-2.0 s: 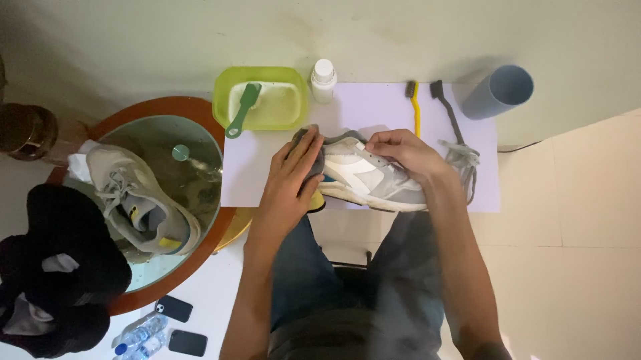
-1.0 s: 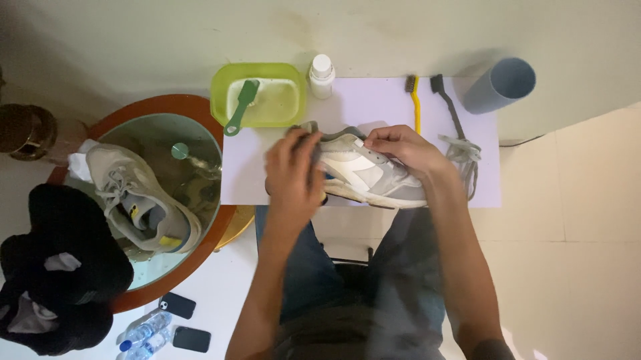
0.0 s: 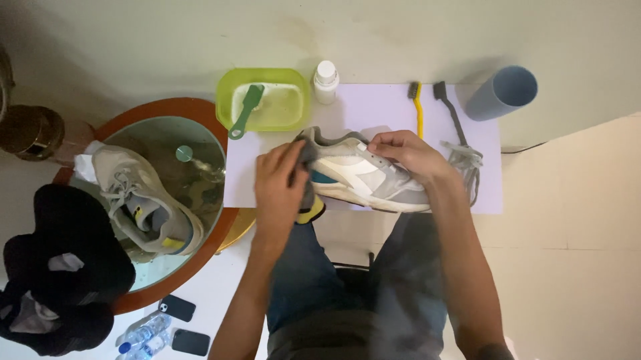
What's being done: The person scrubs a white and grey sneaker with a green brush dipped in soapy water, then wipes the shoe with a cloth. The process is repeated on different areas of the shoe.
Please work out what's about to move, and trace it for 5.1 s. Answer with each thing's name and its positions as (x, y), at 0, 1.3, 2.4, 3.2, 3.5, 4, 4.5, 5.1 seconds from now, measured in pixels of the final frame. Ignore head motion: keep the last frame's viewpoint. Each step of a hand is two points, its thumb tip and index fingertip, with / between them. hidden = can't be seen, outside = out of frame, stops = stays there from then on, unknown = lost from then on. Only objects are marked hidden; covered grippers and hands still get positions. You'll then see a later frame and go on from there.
white and grey sneaker with teal heel stripe: (364, 174) (356, 163) (357, 163) (356, 163) (356, 163) (357, 159) (356, 160) (361, 164)
green scrub brush: (246, 109) (253, 104) (268, 105) (246, 111) (251, 116) (361, 170) (359, 181) (342, 169)
dark grey and yellow cloth: (306, 180) (256, 182) stops
left hand: (302, 168)/(300, 142) (247, 117)/(243, 112) (258, 113)/(259, 107) (242, 136)/(238, 117) (245, 138)/(243, 117) (351, 184)/(349, 165) (351, 196)/(346, 183) (338, 182)/(332, 173)

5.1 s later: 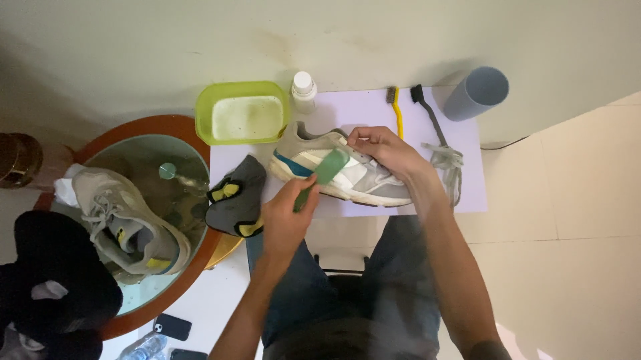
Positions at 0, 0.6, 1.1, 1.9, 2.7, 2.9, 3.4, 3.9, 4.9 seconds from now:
green scrub brush: (320, 176) (343, 184) (329, 185) (295, 169) (311, 173) (286, 167) (293, 168) (288, 165) (235, 105)
left hand: (319, 189)/(312, 180) (340, 199)/(333, 188) (322, 196)/(320, 184) (282, 163)/(279, 155) (300, 167)/(297, 161) (271, 163)/(265, 158) (276, 164)/(271, 156) (276, 162)/(270, 155) (219, 108)/(214, 97)

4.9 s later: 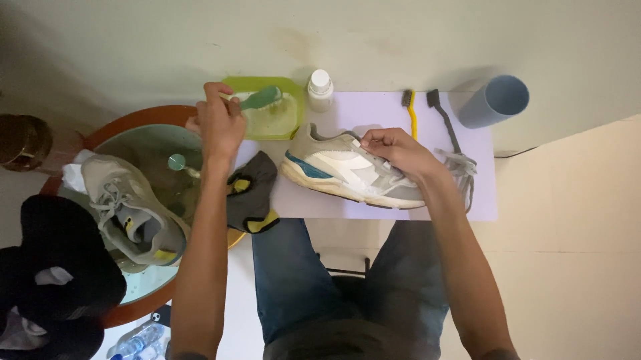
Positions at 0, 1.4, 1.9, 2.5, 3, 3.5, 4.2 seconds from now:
green scrub brush: (249, 102) (302, 165) (309, 167) (314, 168) (308, 164) (295, 163) (355, 182)
left hand: (233, 104)/(229, 92) (294, 164)/(282, 147) (303, 164)/(292, 146) (309, 166)/(298, 151) (301, 163)/(287, 143) (289, 162)/(272, 141) (342, 180)/(334, 162)

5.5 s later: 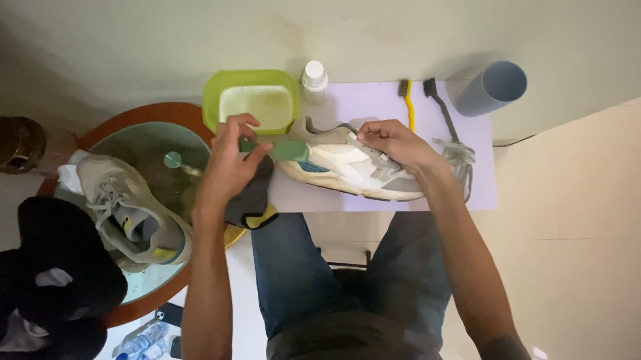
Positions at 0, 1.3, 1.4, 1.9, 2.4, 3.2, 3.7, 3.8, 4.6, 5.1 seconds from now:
green scrub brush: (275, 149) (345, 172) (326, 165) (337, 169) (336, 171) (292, 155) (293, 155) (333, 167) (283, 156) (296, 165)
left hand: (274, 145)/(259, 120) (339, 171)/(332, 150) (321, 164)/(311, 139) (330, 165)/(324, 144) (327, 167)/(318, 147) (285, 151)/(272, 129) (285, 151)/(271, 129) (326, 162)/(319, 141) (283, 155)/(267, 135) (291, 162)/(278, 143)
right hand: (360, 139)/(358, 147) (363, 140)/(359, 146) (361, 139)/(359, 145) (363, 139)/(360, 144) (364, 140)/(359, 144) (360, 139)/(358, 145) (362, 137)/(359, 145) (362, 136)/(360, 144) (361, 134)/(358, 144) (345, 139)/(339, 139)

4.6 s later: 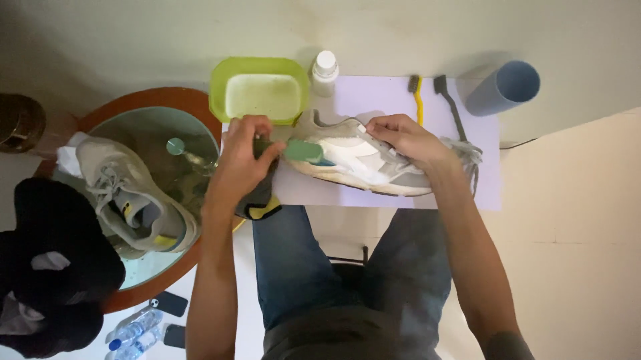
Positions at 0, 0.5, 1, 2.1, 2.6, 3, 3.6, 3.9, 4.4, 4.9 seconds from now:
green scrub brush: (289, 149) (302, 158) (292, 158) (290, 154) (330, 157) (330, 156) (349, 161) (289, 146) (286, 145) (247, 108)
left hand: (290, 148)/(275, 126) (298, 155)/(285, 136) (286, 155)/(270, 139) (284, 152)/(269, 136) (324, 152)/(314, 130) (324, 152)/(313, 131) (337, 158)/(332, 135) (288, 141)/(275, 115) (282, 141)/(269, 118) (238, 104)/(222, 93)
right hand: (369, 130)/(365, 140) (353, 134)/(347, 134) (352, 140)/(349, 132) (353, 127)/(352, 123) (369, 132)/(364, 137) stops

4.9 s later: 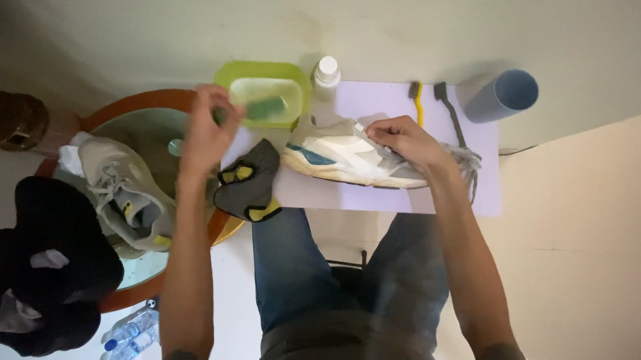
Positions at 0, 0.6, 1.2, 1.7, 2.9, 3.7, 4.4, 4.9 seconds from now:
green scrub brush: (250, 111) (269, 101) (299, 127) (288, 144) (318, 156) (326, 147) (350, 157) (345, 161)
left hand: (242, 108)/(227, 96) (252, 98)/(251, 89) (288, 123)/(275, 108) (280, 139)/(266, 115) (311, 152)/(300, 134) (317, 144)/(308, 110) (341, 150)/(337, 117) (337, 154)/(334, 122)

